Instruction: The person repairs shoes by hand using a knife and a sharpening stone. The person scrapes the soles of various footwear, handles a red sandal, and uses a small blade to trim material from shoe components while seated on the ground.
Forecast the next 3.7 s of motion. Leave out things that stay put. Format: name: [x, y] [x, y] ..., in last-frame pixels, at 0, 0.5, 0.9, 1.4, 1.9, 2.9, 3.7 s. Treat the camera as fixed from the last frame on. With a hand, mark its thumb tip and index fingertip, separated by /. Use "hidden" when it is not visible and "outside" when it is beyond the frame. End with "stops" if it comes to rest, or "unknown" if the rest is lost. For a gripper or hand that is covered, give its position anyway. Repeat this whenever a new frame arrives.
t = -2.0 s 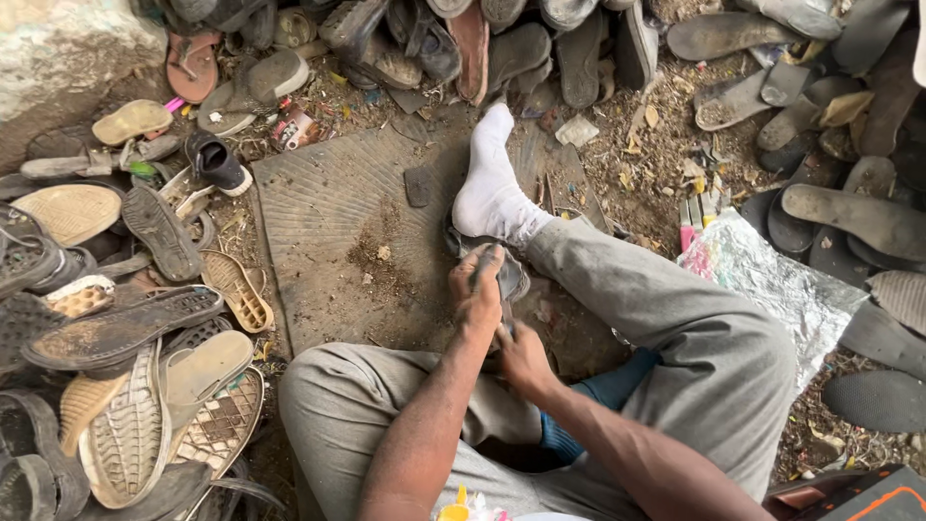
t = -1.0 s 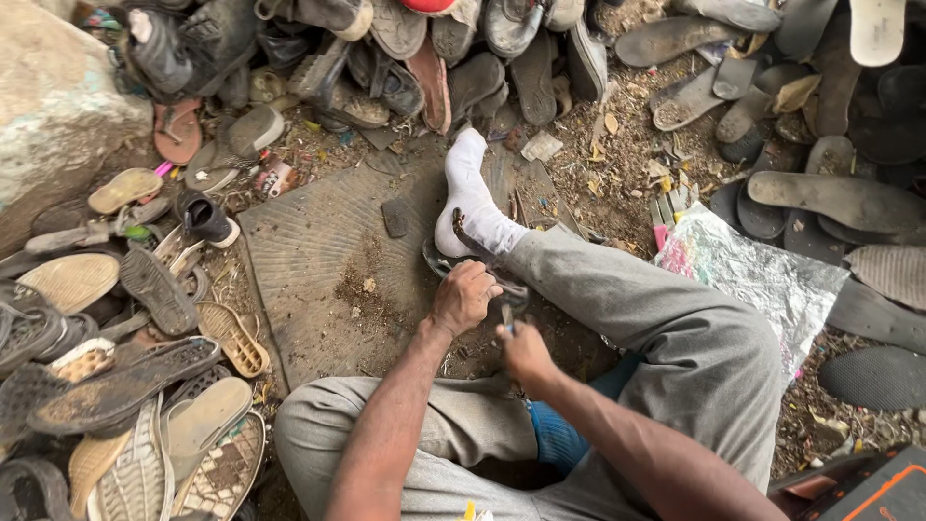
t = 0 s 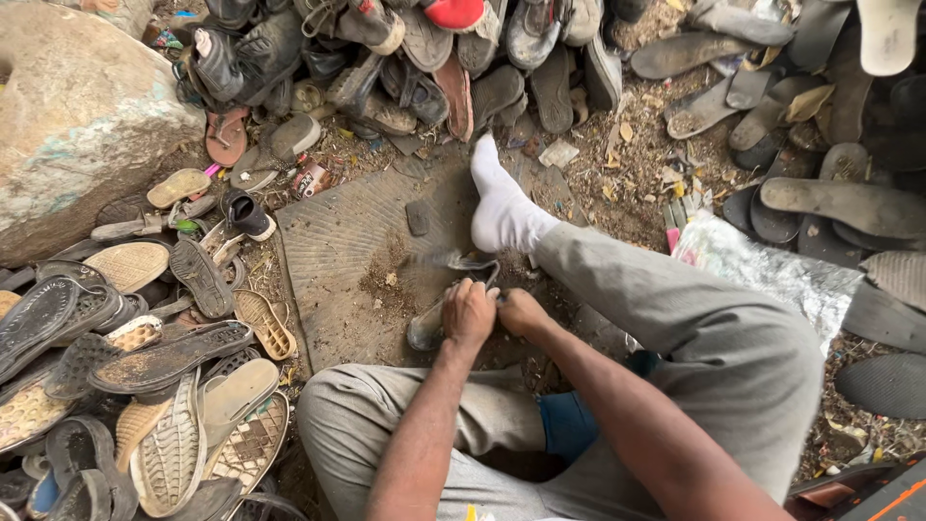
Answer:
blue-handled knife: hidden hidden hidden hidden [483, 329] [464, 365] [475, 299]
worn dark shoe: [449, 301] [443, 295] [437, 296] [443, 289] [462, 277] [437, 269] [405, 273]
left hand: [495, 290]/[483, 297] [474, 263]/[470, 277] [484, 267]/[479, 274] [470, 261]/[465, 266] [470, 314]/[458, 295] [435, 284]/[439, 286] [393, 294]/[429, 309]
right hand: [491, 300]/[497, 308] [482, 310]/[483, 311] [488, 314]/[495, 317] [487, 345]/[497, 343] [474, 335]/[488, 338] [463, 377]/[464, 392] [493, 312]/[487, 297]

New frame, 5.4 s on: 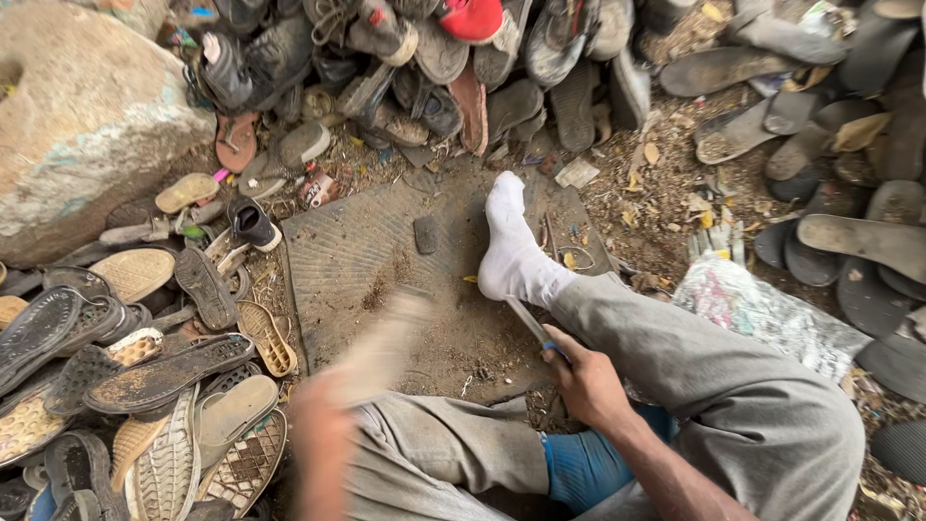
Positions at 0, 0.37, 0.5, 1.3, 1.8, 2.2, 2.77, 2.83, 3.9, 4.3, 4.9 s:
blue-handled knife: [535, 329] [517, 281] [495, 181] [433, 304] [531, 325] [531, 325] [501, 334] [503, 349] [519, 329] [524, 321] [498, 387]
tan ribbed sole: hidden hidden hidden [415, 267] [463, 308] [462, 309] [474, 335] [480, 336] [500, 341] [506, 353] [422, 329]
left hand: [361, 397]/[339, 370] [361, 292]/[358, 279] [431, 280]/[423, 276] [397, 263]/[439, 261] [474, 321]/[480, 317] [465, 334]/[468, 342] [487, 349]/[481, 363] [482, 344]/[478, 356] [483, 318]/[486, 320] [499, 341]/[496, 334] [386, 302]/[403, 323]
right hand: [547, 353]/[544, 324] [501, 298]/[515, 299] [480, 221]/[486, 231] [437, 332]/[442, 321] [496, 349]/[519, 349] [498, 345]/[523, 331] [484, 368]/[483, 360] [487, 371]/[484, 359] [518, 336]/[517, 320] [506, 322]/[511, 350] [484, 390]/[480, 402]

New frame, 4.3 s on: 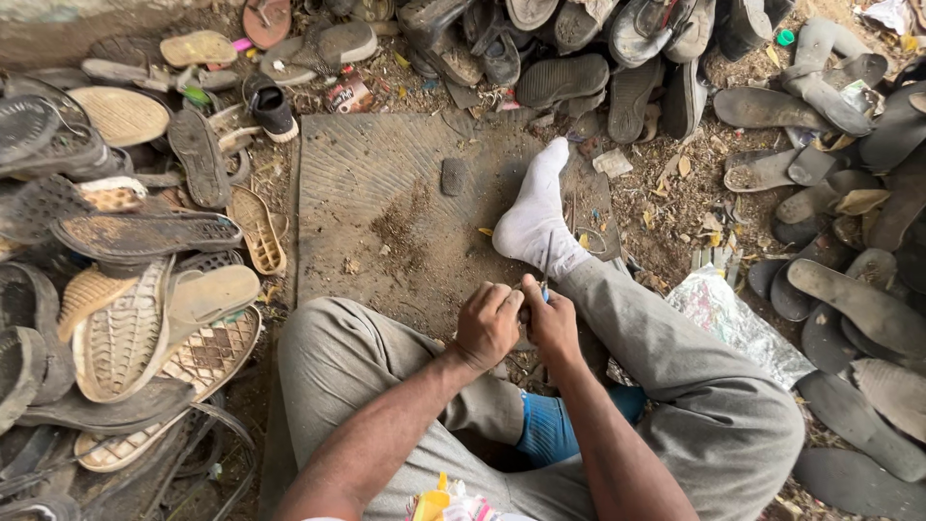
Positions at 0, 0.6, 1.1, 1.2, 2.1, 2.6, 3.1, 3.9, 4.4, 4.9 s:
blue-handled knife: [546, 284] [501, 342] [747, 344] [725, 312] [582, 103] [437, 302] [530, 287] [518, 281] [512, 272] [510, 294]
tan ribbed sole: [521, 311] [431, 269] [414, 240] [435, 239] hidden hidden hidden hidden hidden hidden
grey strapped sandal: [561, 80] [561, 80] [561, 80] [561, 80] [561, 80] [450, 253] [489, 265] [467, 300] [470, 297] [478, 287]
left hand: [520, 297]/[517, 290] [401, 234]/[414, 259] [358, 214]/[367, 221] [380, 208]/[389, 214] [441, 190]/[435, 186] [439, 229]/[439, 212] [502, 277]/[494, 246] [499, 269]/[489, 264] [500, 267]/[493, 266] [501, 260]/[494, 263]
right hand: [528, 281]/[524, 310] [487, 342]/[479, 353] [658, 359]/[660, 377] [661, 360]/[664, 373] [570, 99]/[578, 92] [465, 304]/[452, 280] [534, 323]/[529, 291] [529, 296]/[528, 288] [522, 281]/[520, 274] [523, 313]/[517, 303]

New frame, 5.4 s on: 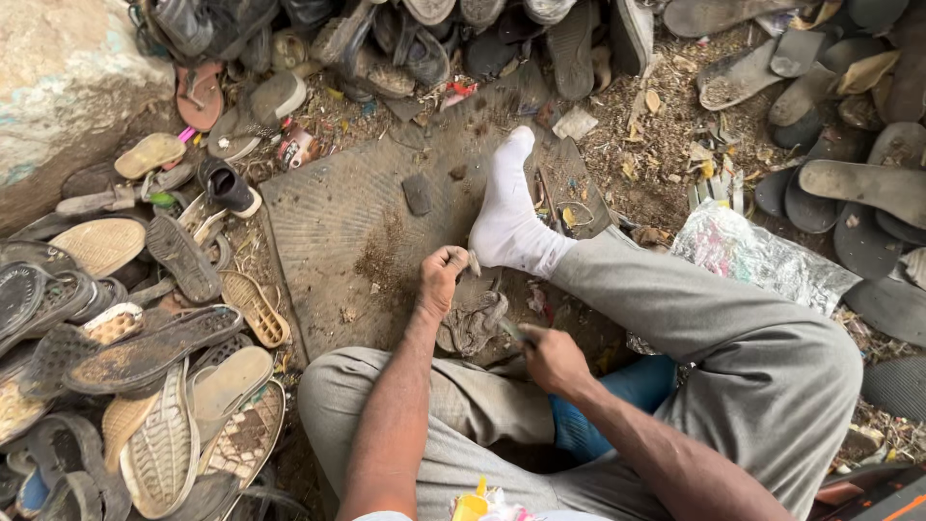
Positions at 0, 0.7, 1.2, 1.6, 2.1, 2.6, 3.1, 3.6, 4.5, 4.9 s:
blue-handled knife: [514, 333] [485, 289] [473, 282] [485, 288] [480, 307] [561, 274] [526, 287] [523, 295] [493, 295] [491, 318]
grey strapped sandal: [473, 314] [464, 311] [447, 293] [447, 289] [477, 317] [477, 317] [485, 293] [474, 280] [473, 284] [471, 290]
left hand: [467, 248]/[471, 252] [446, 259]/[447, 267] [442, 255]/[440, 258] [435, 257]/[435, 259] [370, 261]/[375, 264] [532, 319]/[498, 255] [487, 287]/[479, 257] [473, 267]/[468, 265] [471, 281]/[465, 265] [461, 276]/[456, 260]
right hand: [520, 341]/[516, 324] [506, 304]/[500, 287] [486, 305]/[475, 278] [476, 310]/[472, 301] [499, 334]/[489, 307] [572, 307]/[569, 280] [538, 325]/[532, 295] [540, 317]/[536, 301] [500, 315]/[494, 290] [498, 328]/[494, 336]

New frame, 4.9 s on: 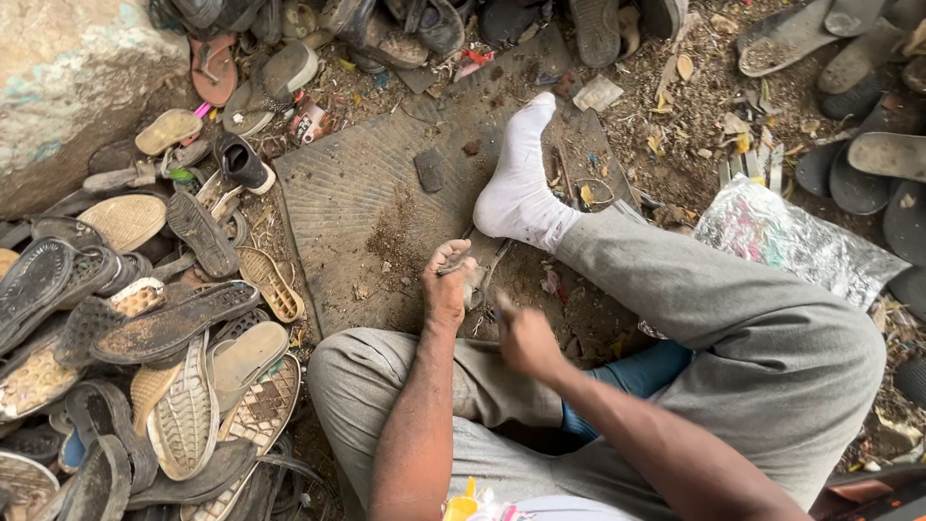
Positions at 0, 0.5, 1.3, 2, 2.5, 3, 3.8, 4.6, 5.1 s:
blue-handled knife: [499, 304] [505, 282] [533, 290] [556, 296] [543, 279] [635, 153] [525, 263] [523, 237] [498, 259]
black leather shoe: [663, 17] [663, 17] [663, 17] [663, 17] [663, 17] [663, 17] [501, 140] [461, 259] [450, 244]
left hand: [470, 261]/[465, 245] [412, 237]/[420, 228] [368, 261]/[376, 249] [618, 174]/[583, 129] [475, 274]/[476, 282] [399, 222]/[400, 223] [406, 196]/[420, 202] [435, 265]/[425, 252] [457, 260]/[450, 262]
right hand: [506, 315]/[502, 323] [517, 300]/[513, 285] [486, 315]/[495, 325] [557, 314]/[557, 293] [554, 310]/[551, 287] [593, 178]/[600, 199] [558, 190]/[551, 203] [537, 252]/[541, 269] [515, 279]/[520, 269]

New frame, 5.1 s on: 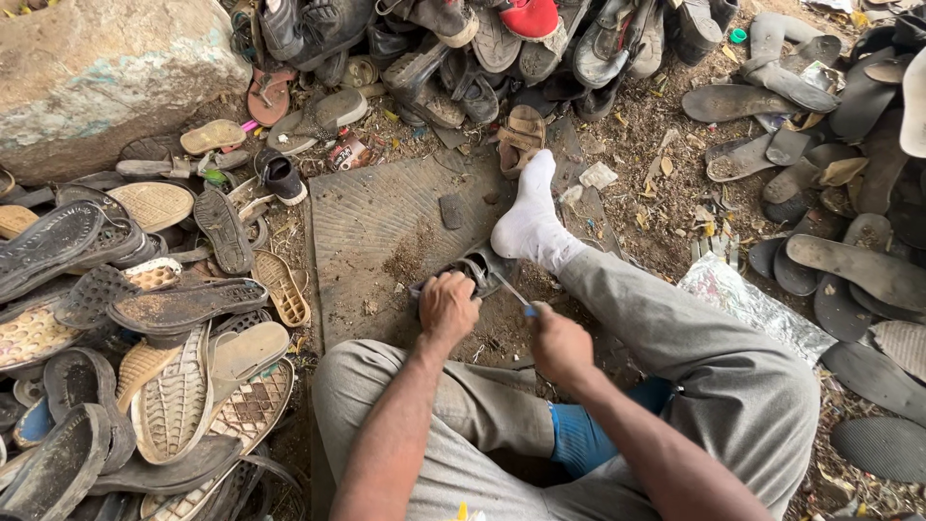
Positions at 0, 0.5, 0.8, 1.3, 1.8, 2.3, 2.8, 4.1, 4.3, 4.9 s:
blue-handled knife: [515, 295] [498, 305] [482, 306] [481, 343] [490, 325] [568, 356] [586, 316] [564, 327] [559, 310] [531, 338]
black leather shoe: [466, 278] [465, 274] [470, 273] [481, 276] [490, 280] [546, 301] [561, 289] [497, 314] [493, 309] [496, 296]
left hand: [471, 293]/[465, 294] [479, 291]/[462, 292] [477, 285]/[465, 291] [477, 279]/[469, 288] [492, 314]/[480, 314] [570, 298]/[562, 316] [563, 271]/[565, 279] [564, 310]/[546, 313] [556, 288]/[539, 293] [522, 266]/[515, 270]
right hand: [530, 315]/[533, 308] [512, 327]/[513, 319] [495, 320]/[488, 324] [482, 353]/[483, 354] [493, 332]/[489, 335] [565, 372]/[570, 374] [576, 342]/[577, 339] [566, 327]/[568, 328] [555, 310]/[558, 310] [533, 361]/[531, 355]

